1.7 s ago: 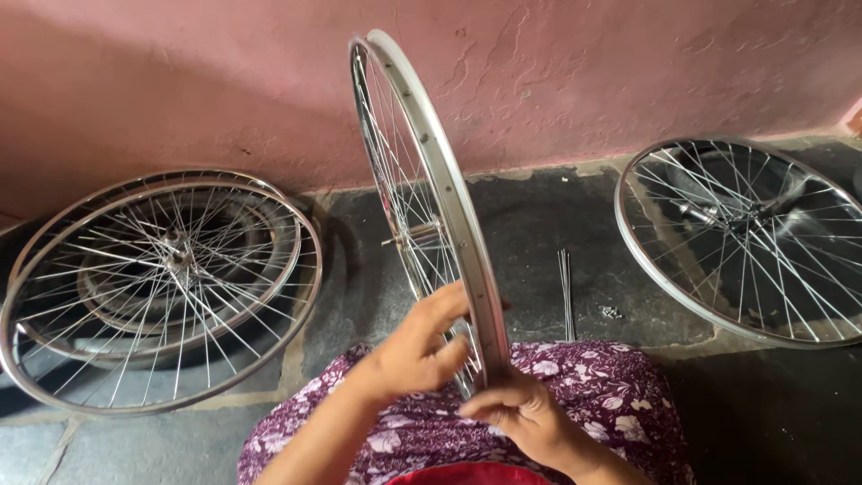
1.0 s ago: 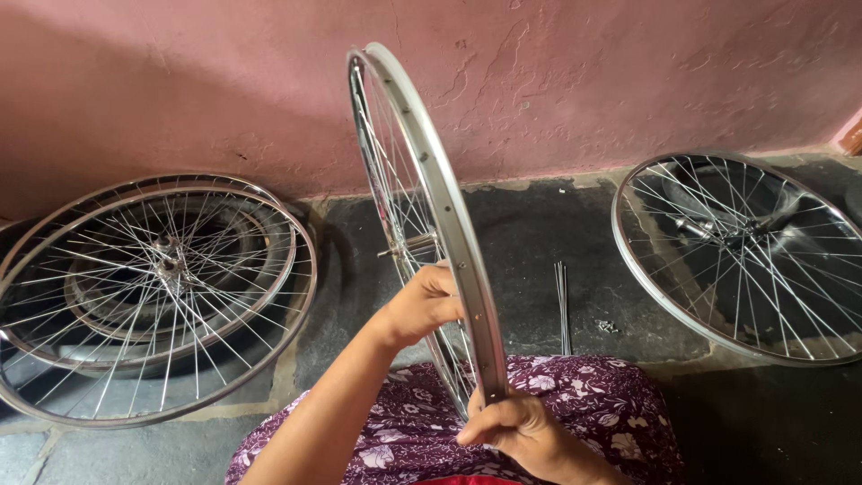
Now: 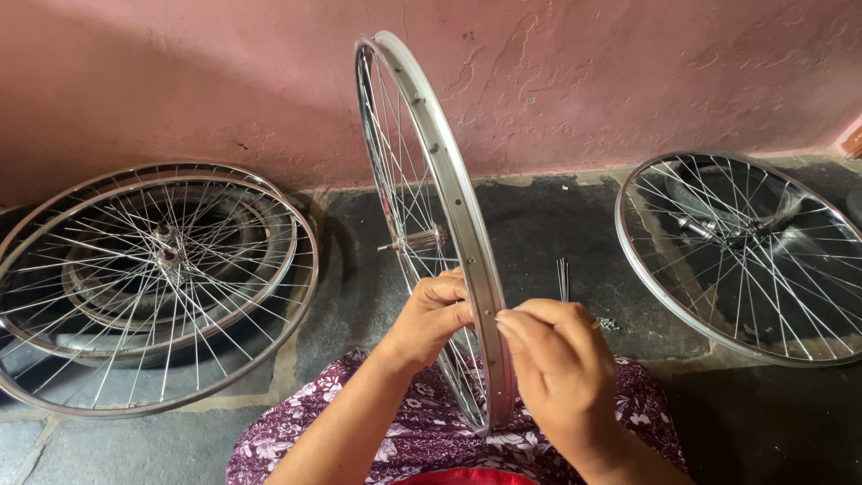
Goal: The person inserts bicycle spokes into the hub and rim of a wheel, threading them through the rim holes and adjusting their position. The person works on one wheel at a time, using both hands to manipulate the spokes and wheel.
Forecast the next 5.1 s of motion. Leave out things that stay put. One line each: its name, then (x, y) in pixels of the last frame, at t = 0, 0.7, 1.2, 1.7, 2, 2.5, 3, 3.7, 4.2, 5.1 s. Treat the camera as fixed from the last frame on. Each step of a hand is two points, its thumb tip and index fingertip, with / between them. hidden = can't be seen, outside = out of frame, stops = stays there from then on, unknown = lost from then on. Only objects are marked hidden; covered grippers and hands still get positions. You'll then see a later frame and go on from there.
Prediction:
small metal spoke nipple: (497, 318) (482, 316) (478, 323) hidden hidden hidden hidden hidden hidden hidden
left hand: (480, 309)/(489, 310) (478, 306)/(489, 306) (473, 311)/(487, 314) (476, 310)/(487, 320) (472, 311)/(484, 315) (466, 310)/(479, 318) (469, 308)/(481, 313) (470, 305)/(484, 317) (473, 309)/(483, 303) (386, 330)/(387, 272)
right hand: (508, 327)/(509, 311) (490, 327)/(487, 312) (493, 347)/(482, 322) (479, 387)/(504, 343) (466, 441)/(474, 366) (464, 438)/(469, 368) (463, 430)/(464, 368) (464, 430)/(465, 369) (464, 427)/(464, 372) (450, 414)/(443, 401)

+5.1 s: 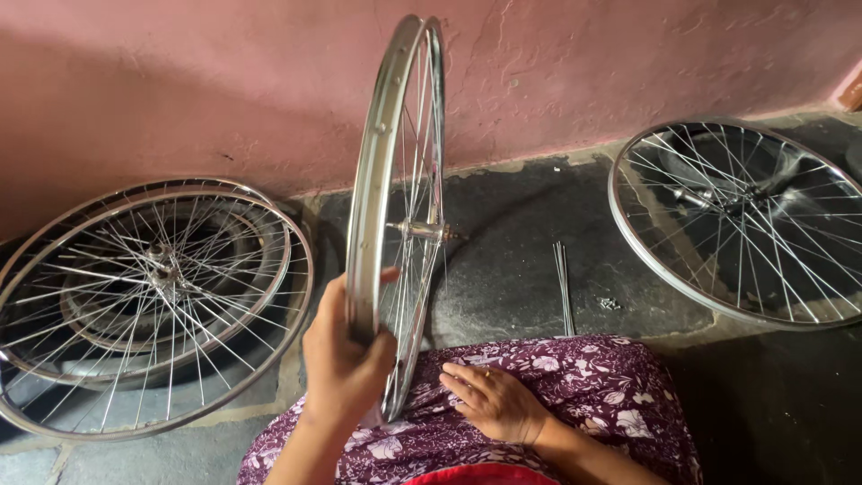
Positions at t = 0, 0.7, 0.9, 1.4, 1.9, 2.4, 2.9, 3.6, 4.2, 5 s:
partly laced silver bicycle wheel: (408, 229) (428, 227) (440, 212) (438, 208) (436, 218) (427, 218) (431, 220) (403, 226) (346, 227) (363, 228)
left hand: (382, 331)/(378, 273) (333, 337)/(337, 282) (328, 270)/(341, 225) (333, 283)/(346, 237) (345, 323)/(354, 278) (342, 347)/(343, 301) (398, 392)/(363, 330) (345, 356)/(343, 281) (290, 358)/(278, 285) (315, 355)/(315, 285)
right hand: (459, 407)/(450, 395) (467, 332)/(458, 309) (467, 304)/(459, 273) (444, 247)/(426, 228) (446, 192)/(440, 171) (451, 196)/(448, 188) (444, 216)/(436, 220) (413, 273)/(406, 262) (609, 305)/(613, 293) (595, 290)/(600, 286)

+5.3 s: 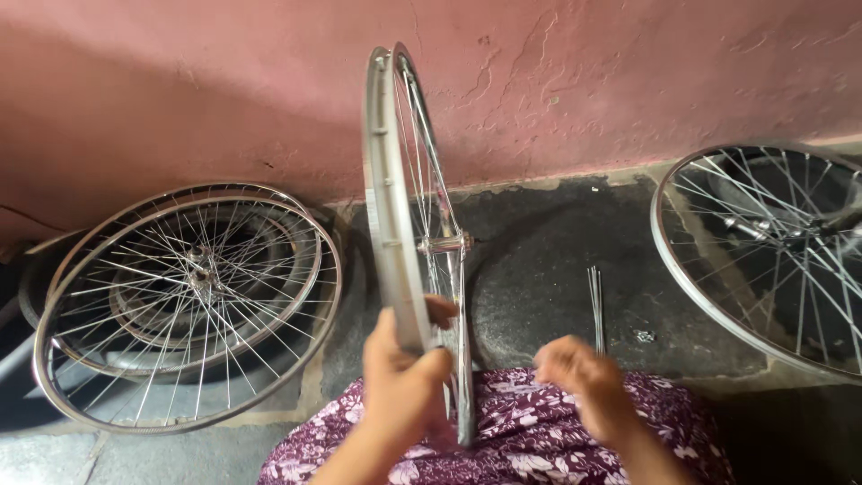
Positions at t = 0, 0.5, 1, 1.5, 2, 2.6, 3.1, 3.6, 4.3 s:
partly laced silver bicycle wheel: (426, 245) (469, 244) (452, 247) (434, 257) (433, 259) stops
small metal spoke nipple: hidden hidden hidden hidden (512, 335) (474, 321) hidden hidden hidden
left hand: (440, 360)/(439, 313) (481, 340)/(508, 310) (491, 308)/(499, 314) (471, 316)/(486, 318) (476, 315)/(488, 313) (469, 318)/(486, 311) (465, 323)/(477, 314) (464, 326)/(476, 318) (469, 322)/(483, 333)
right hand: (546, 360)/(541, 359) (491, 453)/(483, 448) (483, 461)/(475, 454) (525, 446)/(517, 442) (524, 342)/(526, 326) (483, 347)/(476, 320) (479, 358)/(472, 335) (473, 445)/(504, 388) (489, 458)/(487, 385)

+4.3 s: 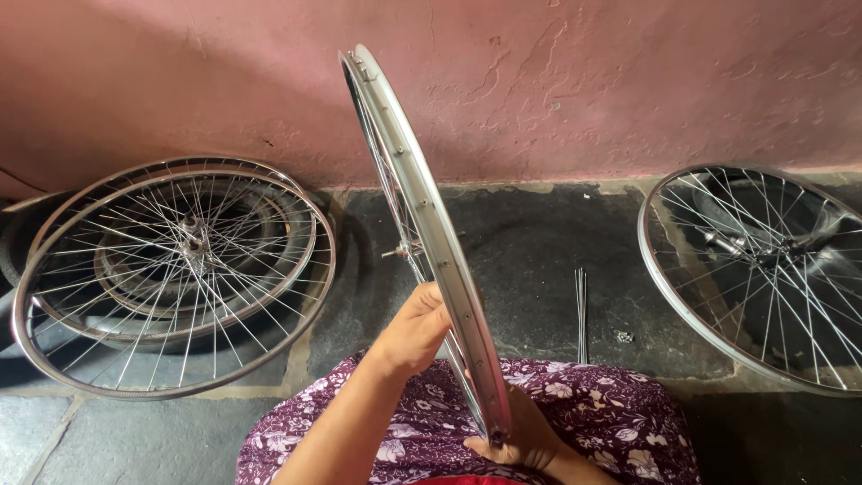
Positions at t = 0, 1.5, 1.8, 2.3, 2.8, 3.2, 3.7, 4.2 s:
left hand: (463, 307)/(476, 320) (497, 370)/(493, 316) (508, 407)/(509, 367) (521, 412)/(520, 373) (514, 412)/(521, 380) (511, 412)/(518, 377) (468, 406)/(468, 378) (489, 290)/(426, 207)
right hand: (468, 446)/(471, 375) (509, 439)/(508, 354) (507, 360)/(543, 291) (420, 263)/(435, 170) (428, 253)/(431, 179) (427, 265)/(435, 178) (461, 345)/(473, 270) (478, 403)/(478, 373)

